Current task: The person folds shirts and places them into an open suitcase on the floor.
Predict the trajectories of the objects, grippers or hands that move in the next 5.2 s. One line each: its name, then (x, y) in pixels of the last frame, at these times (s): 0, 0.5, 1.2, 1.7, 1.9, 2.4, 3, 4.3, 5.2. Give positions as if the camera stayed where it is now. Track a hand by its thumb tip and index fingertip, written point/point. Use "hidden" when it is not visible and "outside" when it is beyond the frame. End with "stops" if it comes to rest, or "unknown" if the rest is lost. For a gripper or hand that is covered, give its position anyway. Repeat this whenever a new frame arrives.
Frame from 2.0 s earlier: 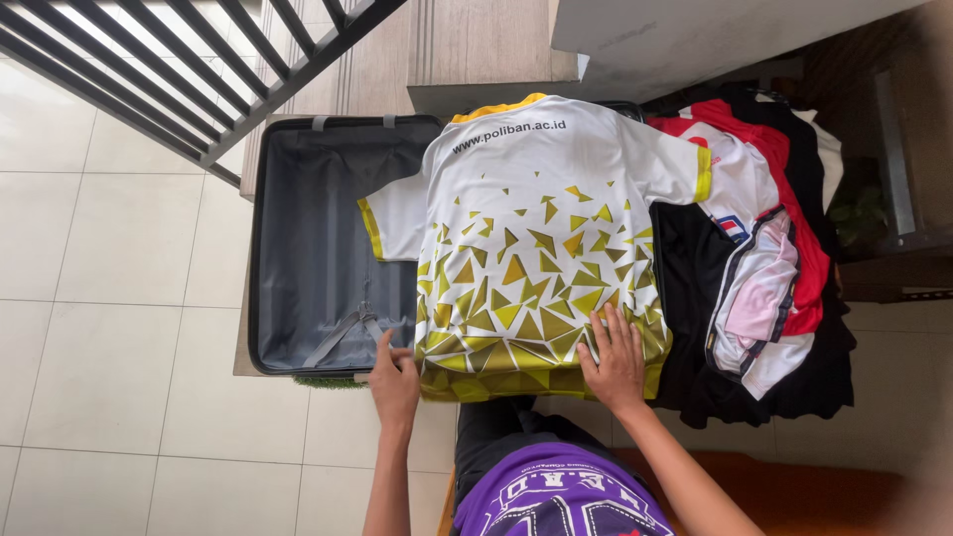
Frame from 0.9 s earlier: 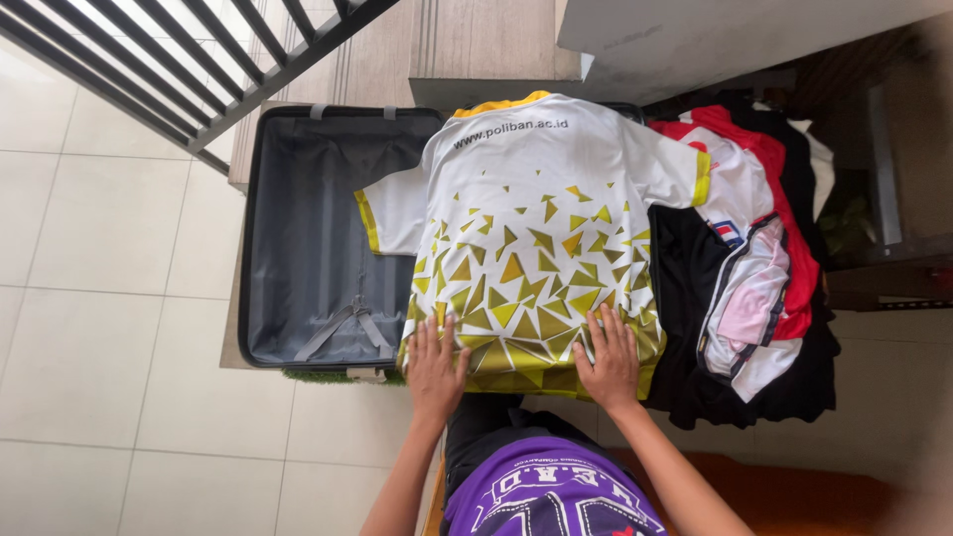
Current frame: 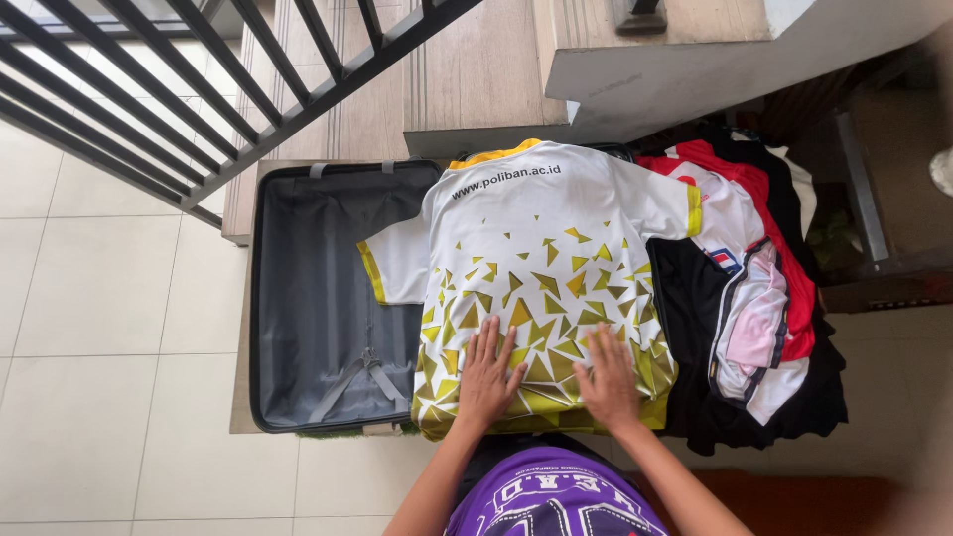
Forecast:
white and yellow patterned jersey: (542, 292) (542, 292) (536, 285) (523, 296) (529, 291) (531, 282) (531, 284) (538, 277) (526, 286)
left hand: (523, 363)/(512, 325) (526, 349)/(517, 310) (592, 315)/(589, 283) (673, 251)/(671, 231) (681, 241)/(677, 232) (677, 210)/(669, 212) (623, 236)/(617, 237) (633, 244)/(631, 218) (632, 184)/(613, 157)
right hand: (575, 361)/(590, 325) (542, 339)/(558, 303) (688, 205)/(695, 189) (648, 205)/(650, 195) (650, 208)/(655, 198) (640, 168)/(639, 164) (617, 184)/(632, 187) (608, 172)/(604, 160) (622, 248)/(630, 235)

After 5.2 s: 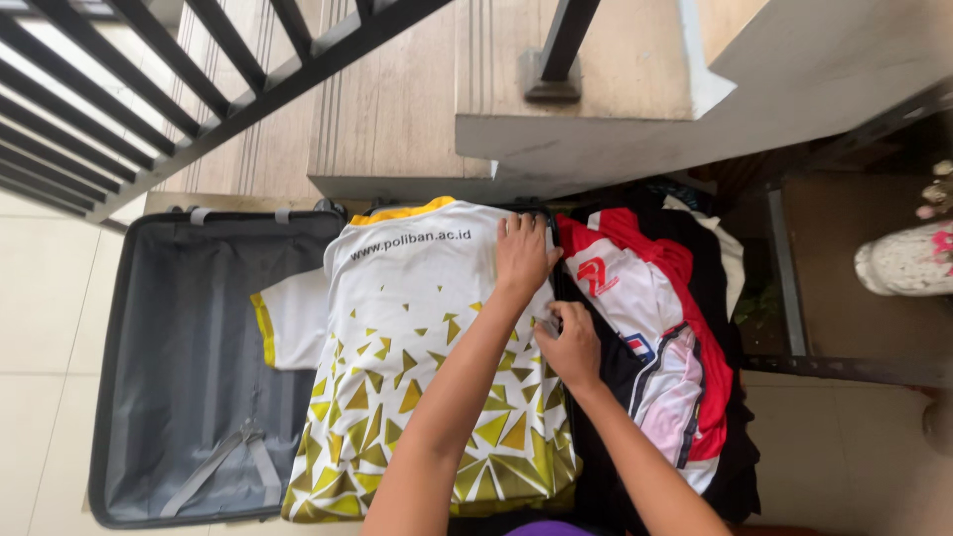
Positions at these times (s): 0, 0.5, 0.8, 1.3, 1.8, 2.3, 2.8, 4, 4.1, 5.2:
white and yellow patterned jersey: (433, 357) (435, 359) (436, 362) (443, 343) (456, 351) (472, 347) (460, 348) (437, 352) (431, 352) (461, 347)
left hand: (561, 250)/(543, 219) (548, 237)/(545, 234) (553, 241)/(554, 224) (518, 262)/(511, 226) (321, 361)/(303, 358) (306, 341)/(300, 348) (332, 344)/(328, 344) (333, 336)/(327, 325) (345, 357)/(345, 350) (373, 407)/(364, 383)
right hand: (540, 324)/(550, 311) (544, 321)/(548, 314) (544, 323)/(547, 315) (532, 340)/(541, 307) (481, 367)/(480, 338) (370, 376)/(367, 361) (270, 323)/(305, 285) (375, 278)/(386, 249) (353, 289)/(360, 260) (559, 299)/(565, 289)

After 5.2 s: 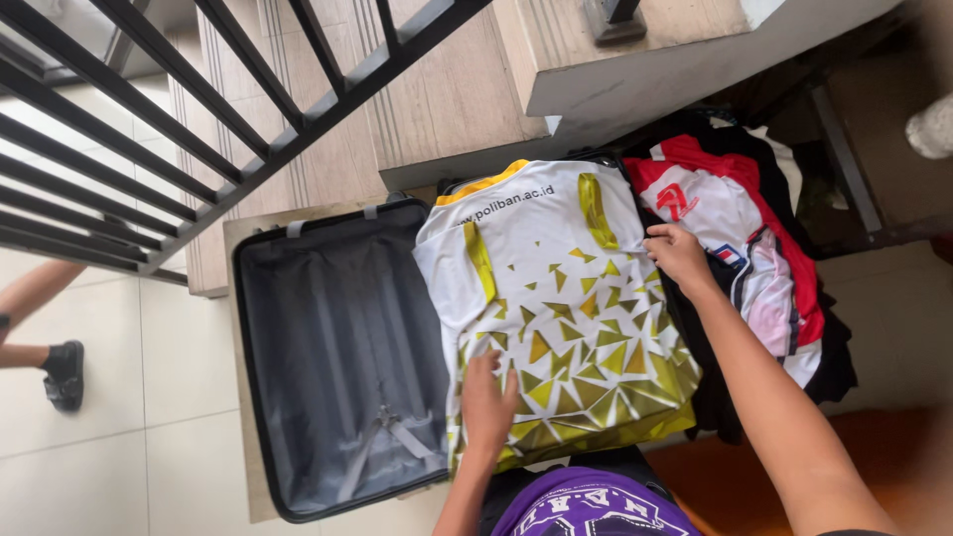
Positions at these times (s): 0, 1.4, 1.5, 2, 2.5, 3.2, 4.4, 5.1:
white and yellow patterned jersey: (554, 310) (542, 312) (543, 311) (548, 304) (531, 308) (537, 311) (532, 315) (522, 298)
left hand: (512, 372)/(497, 353) (692, 368)/(682, 372) (693, 367)/(684, 370) (653, 374)/(662, 384) (602, 371)/(610, 378) (628, 358)/(616, 353) (602, 416)/(607, 414) (600, 428)/(596, 427)
right hand: (644, 241)/(644, 232) (619, 188)/(623, 193) (619, 189)/(624, 193) (585, 175)/(595, 174) (555, 200)/(557, 197) (681, 402)/(681, 381) (642, 473)/(639, 462) (652, 418)/(654, 408)

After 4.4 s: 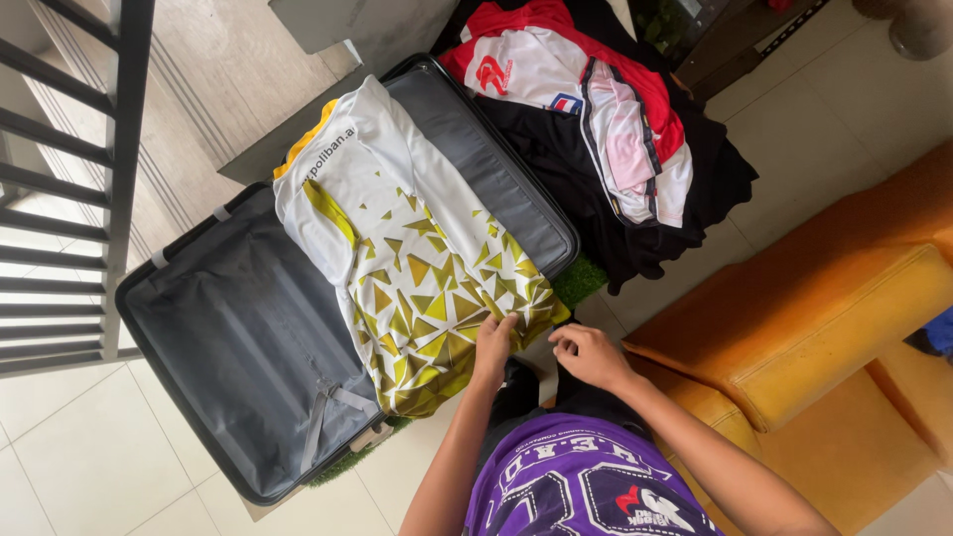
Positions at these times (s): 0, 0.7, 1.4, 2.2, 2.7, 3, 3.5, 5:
white and yellow patterned jersey: (411, 253) (416, 243) (418, 258) (412, 249) (399, 252) (383, 259) (387, 237) (410, 225)
left hand: (512, 316)/(520, 313) (530, 329)/(531, 330) (406, 422)/(406, 415) (379, 367)/(357, 357) (361, 377)/(338, 348) (385, 361)/(369, 324) (416, 351)/(399, 321) (451, 375)/(437, 379)
right hand: (557, 350)/(553, 341) (570, 298)/(572, 289) (533, 237)/(531, 233) (297, 279)/(287, 252) (297, 254)/(289, 246) (288, 215)/(278, 196) (360, 206)/(359, 182) (492, 338)/(489, 335)

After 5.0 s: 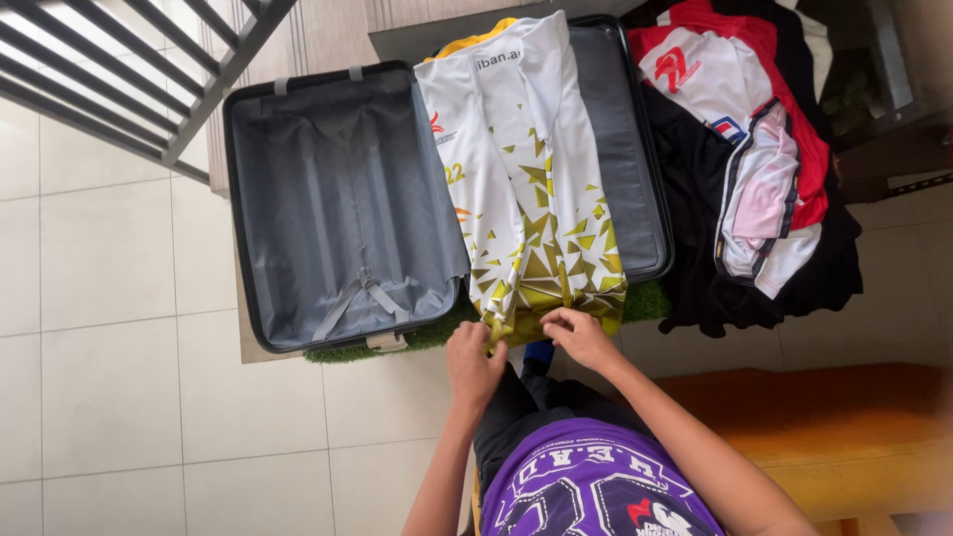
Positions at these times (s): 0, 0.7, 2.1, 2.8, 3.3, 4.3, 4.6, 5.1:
left hand: (501, 341)/(487, 339) (496, 323)/(482, 318) (522, 260)/(502, 224) (499, 250)/(481, 217) (474, 161)/(457, 130) (469, 119)/(451, 90) (475, 168)/(452, 138) (517, 229)/(504, 192)
right hand: (547, 327)/(543, 323) (539, 342)/(535, 341) (577, 258)/(585, 229) (566, 247)/(579, 218) (537, 158)/(547, 121) (536, 91)/(556, 50) (538, 154)/(554, 115) (548, 224)/(561, 184)

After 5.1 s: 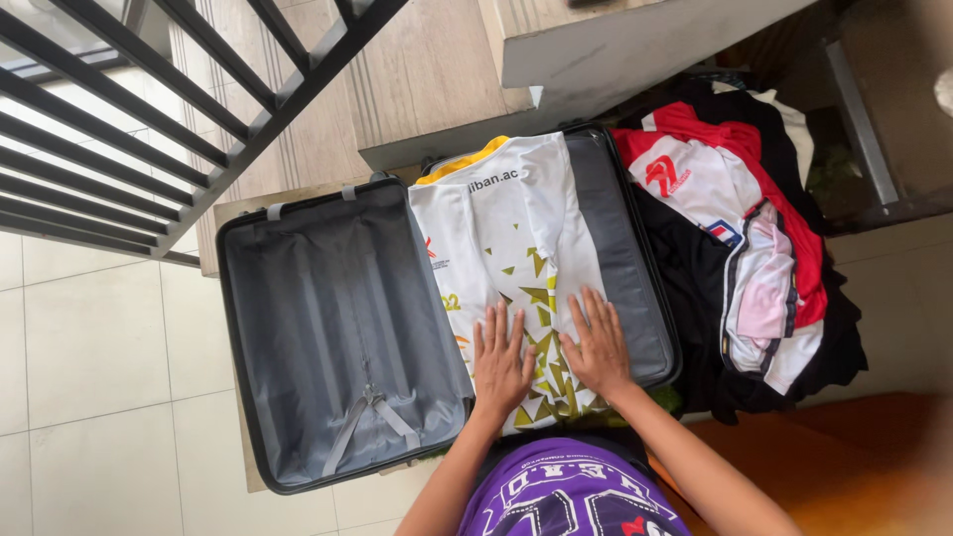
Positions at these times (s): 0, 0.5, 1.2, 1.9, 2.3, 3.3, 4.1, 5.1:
white and yellow patterned jersey: (514, 283) (514, 283) (514, 279) (530, 299) (525, 296) (516, 266) stops
left hand: (531, 344)/(516, 306) (536, 403)/(506, 372) (518, 432)/(502, 419) (542, 488)/(542, 465) (518, 444)/(514, 426) (470, 342)/(468, 297) (495, 313)/(494, 294) (481, 270)/(453, 257)
right hand: (562, 336)/(574, 294) (631, 376)/(640, 348) (623, 407)/(632, 386) (619, 443)/(611, 441) (633, 405)/(611, 402) (602, 293)/(592, 248) (591, 274)/(584, 261) (580, 234)/(585, 231)

